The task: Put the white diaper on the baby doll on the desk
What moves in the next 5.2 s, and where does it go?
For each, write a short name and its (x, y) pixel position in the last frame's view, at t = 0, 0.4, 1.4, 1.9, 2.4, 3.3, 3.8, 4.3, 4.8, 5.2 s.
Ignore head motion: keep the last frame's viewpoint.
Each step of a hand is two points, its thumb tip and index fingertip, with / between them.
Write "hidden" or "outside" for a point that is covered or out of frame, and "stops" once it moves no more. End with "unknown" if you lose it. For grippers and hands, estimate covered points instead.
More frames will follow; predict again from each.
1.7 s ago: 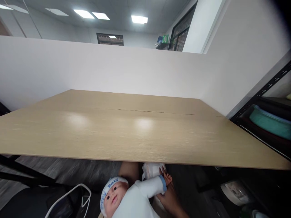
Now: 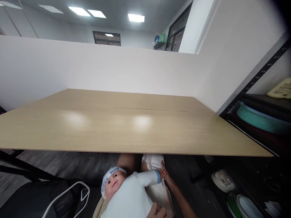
baby doll in white clothes: hidden outside outside (161, 177) (156, 155) (150, 129) (149, 122) (147, 112) (146, 106) (146, 106)
white diaper: (158, 185) (160, 202) stops
right hand: (158, 158)/(159, 155) (168, 163)/(164, 160) (156, 191)/(152, 178) (185, 152)/(185, 146) (177, 145)/(179, 143) (165, 128)/(167, 125) (163, 121)/(165, 119) (160, 111)/(162, 109) (159, 108)/(161, 104) (162, 111)/(166, 107)

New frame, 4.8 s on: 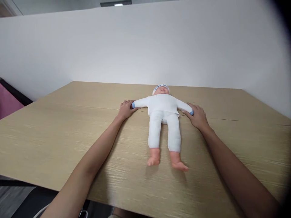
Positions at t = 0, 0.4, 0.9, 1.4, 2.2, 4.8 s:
left hand: (139, 107)/(136, 102) (137, 110)/(134, 104) (129, 105)/(130, 107) (129, 105)/(129, 106) (128, 105)/(130, 104) (59, 204)/(59, 203)
right hand: (184, 111)/(187, 103) (188, 115)/(196, 108) (193, 113)/(196, 111) (198, 114)/(196, 112) (200, 126)/(203, 120) outside

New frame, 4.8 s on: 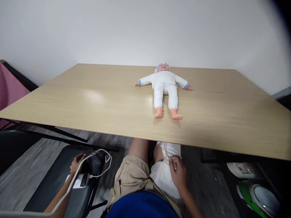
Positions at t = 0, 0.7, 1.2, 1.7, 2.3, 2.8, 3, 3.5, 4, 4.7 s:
white diaper: (166, 170) (166, 169) (166, 170) (167, 170) (167, 169) (170, 169) (171, 169) (176, 185) (171, 160) (166, 152)
right hand: (170, 159)/(171, 164) (170, 159)/(171, 163) (170, 158)/(171, 163) (170, 159)/(171, 163) (171, 160)/(172, 161) (175, 161)/(180, 160) (175, 160)/(180, 160) (187, 182)/(189, 173) (177, 161)/(187, 150) (161, 138)/(158, 126)

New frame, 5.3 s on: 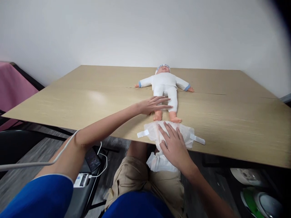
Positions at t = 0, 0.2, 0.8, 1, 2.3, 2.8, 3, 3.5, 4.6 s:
baby doll in white clothes: (164, 84) (164, 84) (164, 83) (164, 82) (166, 72) (164, 76) (165, 78) (163, 83) (163, 82)
white diaper: (166, 143) (166, 141) (165, 140) (166, 141) (160, 102) stops
left hand: (150, 110)/(171, 107) (153, 111)/(175, 112) (167, 113)/(173, 113) (170, 109)/(179, 108) (178, 63)/(179, 60) (176, 91)/(179, 84) (170, 95)/(174, 85) (144, 107)/(155, 106) (154, 111)/(155, 103)
right hand: (164, 140)/(158, 126) (163, 138)/(158, 126) (160, 137)/(158, 124) (160, 135)/(157, 122) (153, 87)/(155, 84) (171, 91)/(179, 81) (171, 93)/(172, 86) (180, 109)/(171, 108) (172, 106)/(168, 103)

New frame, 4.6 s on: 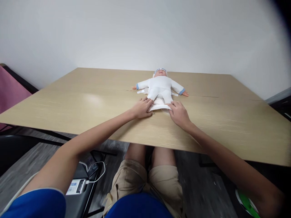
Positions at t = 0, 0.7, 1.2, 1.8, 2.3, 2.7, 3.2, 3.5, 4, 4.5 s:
white diaper: (160, 104) (160, 87) (160, 95) (159, 97) (161, 98) (159, 98) (158, 97) (156, 99) stops
left hand: (153, 114)/(153, 105) (155, 76)/(154, 81) (152, 85)/(151, 89) (146, 88)/(147, 84) (170, 94)/(169, 90) (167, 95)/(168, 88) (146, 96)/(144, 93) (141, 101)/(137, 100) stops
right hand: (170, 109)/(165, 105) (166, 78)/(166, 83) unknown

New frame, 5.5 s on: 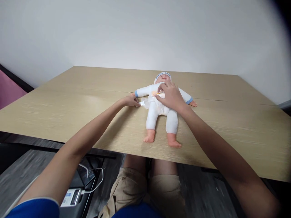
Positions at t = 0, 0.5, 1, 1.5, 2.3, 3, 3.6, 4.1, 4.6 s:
left hand: (141, 107)/(137, 104) (152, 89)/(153, 88) (155, 92)/(154, 90) (161, 108)/(160, 108) (162, 114)/(158, 112) (160, 114)/(159, 113) (161, 113)/(157, 109) (161, 112)/(157, 109) (159, 107)/(156, 108)
right hand: (156, 95)/(157, 93) (155, 95)/(161, 96) (160, 91)/(163, 95) (167, 99)/(166, 97) (165, 116)/(166, 113) (162, 118)/(165, 114) (164, 113)/(170, 111) (167, 112)/(169, 113) (169, 110)/(173, 111)

